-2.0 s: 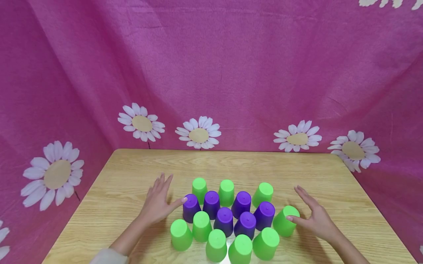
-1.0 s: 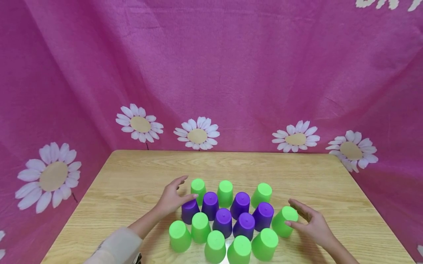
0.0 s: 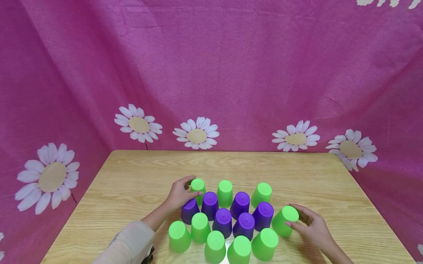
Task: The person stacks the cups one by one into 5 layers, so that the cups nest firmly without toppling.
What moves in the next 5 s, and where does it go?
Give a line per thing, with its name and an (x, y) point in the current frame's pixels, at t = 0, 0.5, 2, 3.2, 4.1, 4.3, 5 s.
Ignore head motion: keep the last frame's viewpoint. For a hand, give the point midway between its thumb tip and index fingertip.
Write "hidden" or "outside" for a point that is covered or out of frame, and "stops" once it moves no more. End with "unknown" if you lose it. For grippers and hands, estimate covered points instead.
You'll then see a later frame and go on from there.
green plastic cup: (198, 189) (198, 189) (194, 180) (198, 175) (194, 176) stops
green plastic cup: (285, 221) (286, 219) (277, 186) (237, 164) (217, 165) (213, 169) (213, 174)
left hand: (202, 182) (203, 183) (199, 171) (201, 167) (197, 167) stops
right hand: (288, 210) (289, 208) (280, 176) (240, 154) (218, 156) (215, 160) (215, 164)

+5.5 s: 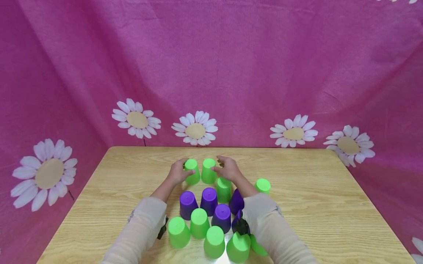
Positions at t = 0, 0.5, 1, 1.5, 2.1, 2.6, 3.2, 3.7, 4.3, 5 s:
green plastic cup: (224, 190) (224, 190) (224, 190) (224, 190) (224, 190) (224, 190) (223, 188) (223, 188) (223, 186) (226, 179)
green plastic cup: (262, 186) (262, 186) (262, 186) (262, 186) (262, 186) (262, 186) (258, 186) (258, 186) (257, 185) (251, 180)
left hand: (195, 164) (193, 161) (196, 155) (203, 159) (216, 166) (225, 170) (225, 177) (225, 178) (226, 177) (229, 171)
right hand: (215, 159) (227, 159) (238, 159) (248, 163) (259, 172) (263, 177) (262, 180) (262, 181) (260, 179) (254, 172)

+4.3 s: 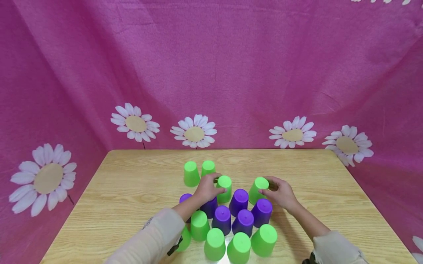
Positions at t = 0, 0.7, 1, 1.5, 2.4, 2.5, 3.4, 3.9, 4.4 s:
green plastic cup: (224, 189) (226, 182) (225, 180) (227, 176) stops
green plastic cup: (258, 189) (252, 184) (249, 180) (245, 179) (243, 177) stops
left hand: (227, 181) (229, 174) (228, 172) (229, 168) (229, 166) (229, 165) (223, 154) (205, 154) (192, 164)
right hand: (261, 182) (254, 174) (251, 171) (247, 169) (246, 170) (246, 169) (251, 161) (257, 167) (265, 174)

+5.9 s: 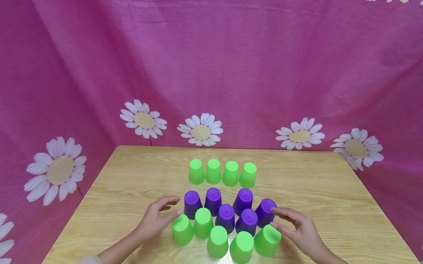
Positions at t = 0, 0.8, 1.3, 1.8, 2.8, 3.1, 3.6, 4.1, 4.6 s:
green plastic cup: (268, 241) (268, 241) (269, 240) (279, 237) (293, 218) (291, 209) (286, 198) (276, 192) (267, 185)
green plastic cup: (182, 230) (182, 230) (183, 229) (183, 229) (180, 228) (178, 227) (175, 225) (177, 223) (177, 220)
left hand: (185, 202) (189, 217) (190, 219) (189, 220) (186, 218) (185, 216) (182, 214) (182, 212) (181, 210)
right hand: (273, 213) (269, 229) (270, 230) (282, 226) (296, 207) (294, 199) (287, 189) (278, 182) (269, 176)

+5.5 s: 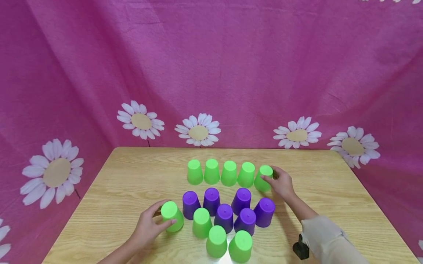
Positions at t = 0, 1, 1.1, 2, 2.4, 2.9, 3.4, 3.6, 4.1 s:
green plastic cup: (172, 216) (169, 201) (169, 199) (168, 190) (168, 188) (175, 184) (180, 179) (184, 178) (188, 176)
left hand: (178, 207) (174, 192) (175, 190) (174, 182) (175, 180) (179, 176) (185, 171) (189, 170) (192, 168)
right hand: (266, 169) (274, 163) (275, 163) (274, 177) (270, 192) (265, 210) (258, 226) (254, 230) (247, 236)

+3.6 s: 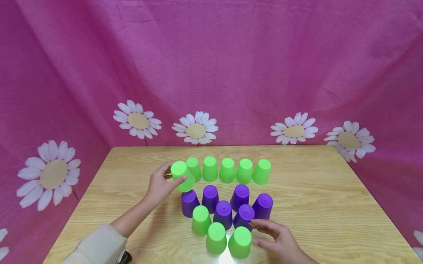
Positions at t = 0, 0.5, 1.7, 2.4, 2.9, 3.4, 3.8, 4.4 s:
green plastic cup: (182, 176) (186, 175) (193, 169) (193, 161) (194, 159) (195, 159) stops
green plastic cup: (240, 242) (240, 243) (243, 236) (246, 219) (252, 203) (254, 188) (253, 178) (251, 168)
left hand: (187, 168) (190, 167) (197, 161) (197, 153) (197, 151) (198, 151) stops
right hand: (253, 226) (246, 232) (248, 226) (253, 210) (258, 195) (260, 181) (259, 172) (255, 161)

